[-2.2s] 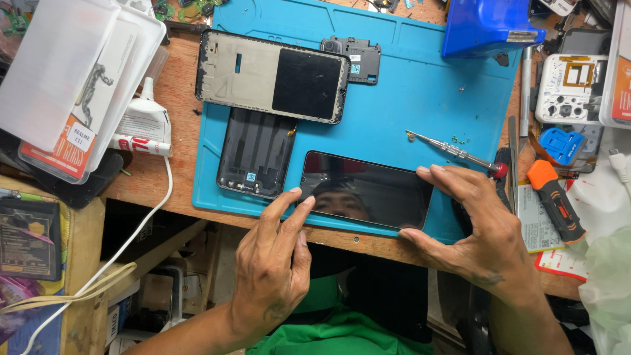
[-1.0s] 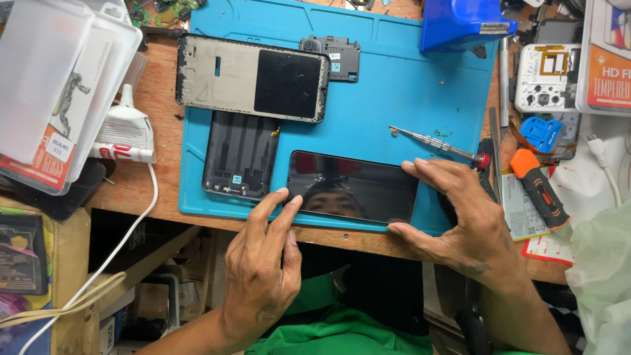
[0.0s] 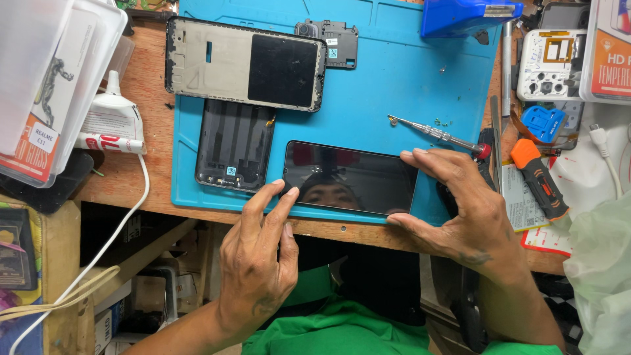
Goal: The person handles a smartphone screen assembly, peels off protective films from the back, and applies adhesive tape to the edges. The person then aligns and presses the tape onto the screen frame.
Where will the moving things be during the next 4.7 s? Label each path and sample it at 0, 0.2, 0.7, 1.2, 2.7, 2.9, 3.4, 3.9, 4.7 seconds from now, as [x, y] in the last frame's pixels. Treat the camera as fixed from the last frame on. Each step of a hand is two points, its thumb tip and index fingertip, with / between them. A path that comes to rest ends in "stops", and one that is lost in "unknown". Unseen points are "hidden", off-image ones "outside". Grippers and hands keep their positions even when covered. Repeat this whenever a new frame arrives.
left hand: [285, 226]/[293, 191] [285, 225]/[293, 191] [285, 225]/[293, 190] [285, 225]/[292, 190] [270, 222]/[262, 225] [266, 223]/[256, 224] [268, 226]/[259, 226] [270, 238]/[265, 239] [219, 264]/[219, 257]

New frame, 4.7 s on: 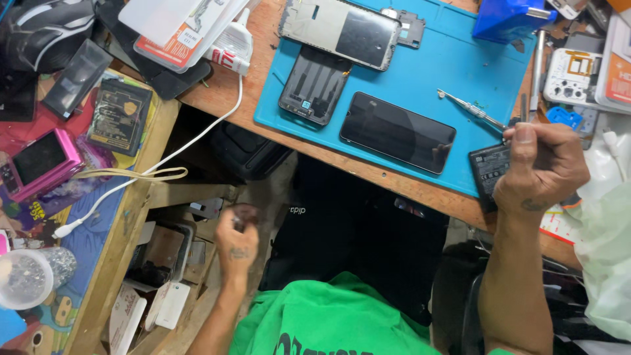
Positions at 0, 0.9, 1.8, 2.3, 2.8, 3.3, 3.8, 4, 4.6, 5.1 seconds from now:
black smartphone screen assembly with flex cable: [397, 134] [397, 134] [395, 137] [395, 136] [398, 136] [403, 140] [415, 144] [417, 139] [426, 109] [421, 108]
left hand: [250, 217]/[251, 212] [319, 202]/[315, 206] [391, 175]/[399, 104] [388, 167]/[403, 100] [393, 168]/[394, 111] [408, 139]/[399, 124] [421, 136]/[422, 121] [426, 132]/[428, 103] [355, 110]/[330, 85] [412, 129]/[416, 129]
right hand: [527, 128]/[526, 132] [536, 123]/[528, 131] [537, 122]/[529, 132] [538, 121]/[531, 132] [535, 124]/[529, 133] [469, 144]/[477, 118] [461, 155]/[465, 133] [463, 156]/[464, 140] [487, 144]/[485, 125] [468, 150]/[470, 129]

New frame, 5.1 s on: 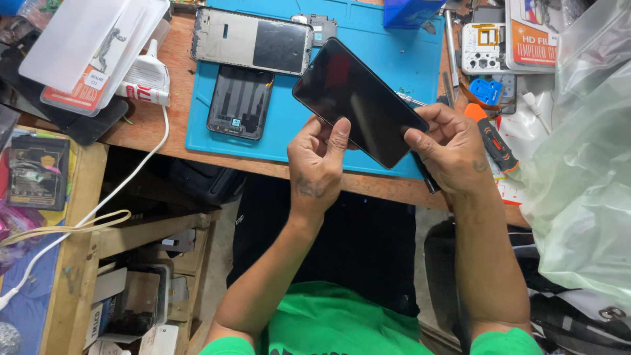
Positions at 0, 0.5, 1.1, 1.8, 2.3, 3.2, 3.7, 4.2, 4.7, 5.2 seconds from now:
black smartphone screen assembly with flex cable: [360, 103] [351, 117] [365, 148] [363, 163] [363, 165] [338, 106] [326, 93] [322, 92] [317, 92] [324, 90]
left hand: [348, 122]/[355, 121] [334, 122]/[342, 117] [347, 155]/[354, 140] [346, 159]/[356, 152] [346, 158]/[351, 153] [311, 103]/[328, 98] [296, 91]/[318, 100] [294, 95]/[314, 109] [286, 97]/[308, 114] [293, 92]/[315, 94]
right hand: [409, 134]/[408, 115] [395, 147]/[392, 135] [408, 118]/[408, 106] [404, 114]/[404, 110] [405, 111]/[406, 107] [382, 145]/[383, 141] [375, 157]/[381, 145] [362, 161]/[378, 139] [345, 169]/[375, 137] [382, 160]/[392, 131]

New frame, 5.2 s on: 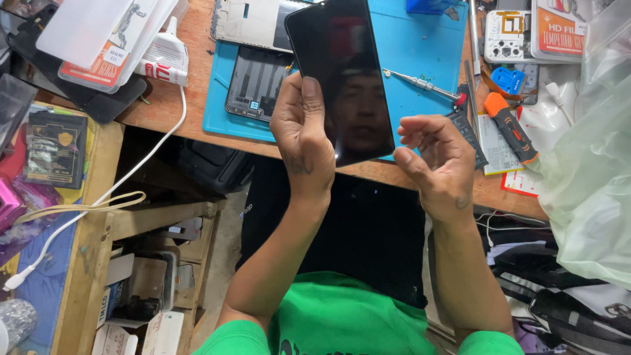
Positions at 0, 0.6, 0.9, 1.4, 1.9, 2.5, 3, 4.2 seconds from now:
black smartphone screen assembly with flex cable: [341, 79] [368, 93] [342, 110] [351, 108] [377, 99] [373, 91] [373, 90] [365, 79]
left hand: [311, 80]/[332, 83] [382, 120]/[339, 71] [353, 114]/[363, 92] [334, 116]/[382, 107] [359, 103]/[376, 123] [358, 128]/[363, 94] [357, 129]/[361, 96] [362, 114]/[358, 88]
right hand: [395, 153]/[405, 124] [382, 131]/[402, 135] [354, 164]/[361, 146] [424, 169]/[433, 145] [386, 159]/[396, 132] [387, 142]/[389, 114] [380, 141]/[382, 118] [380, 133]/[380, 125]

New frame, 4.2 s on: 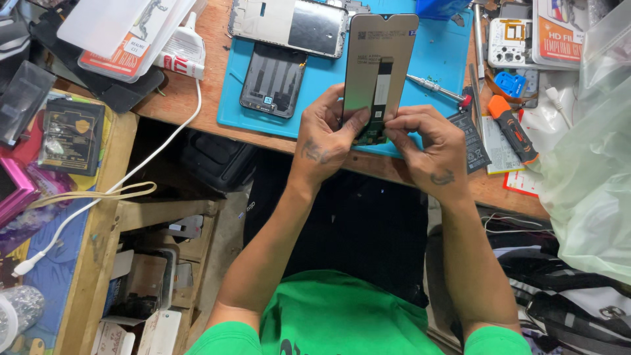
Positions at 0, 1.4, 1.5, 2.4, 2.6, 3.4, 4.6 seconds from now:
right hand: [388, 132]/[389, 124] [387, 137]/[391, 123] [387, 139]/[389, 127] [385, 153]/[386, 146] [386, 153]/[387, 143] [389, 128]/[397, 121] [385, 141]/[385, 133]

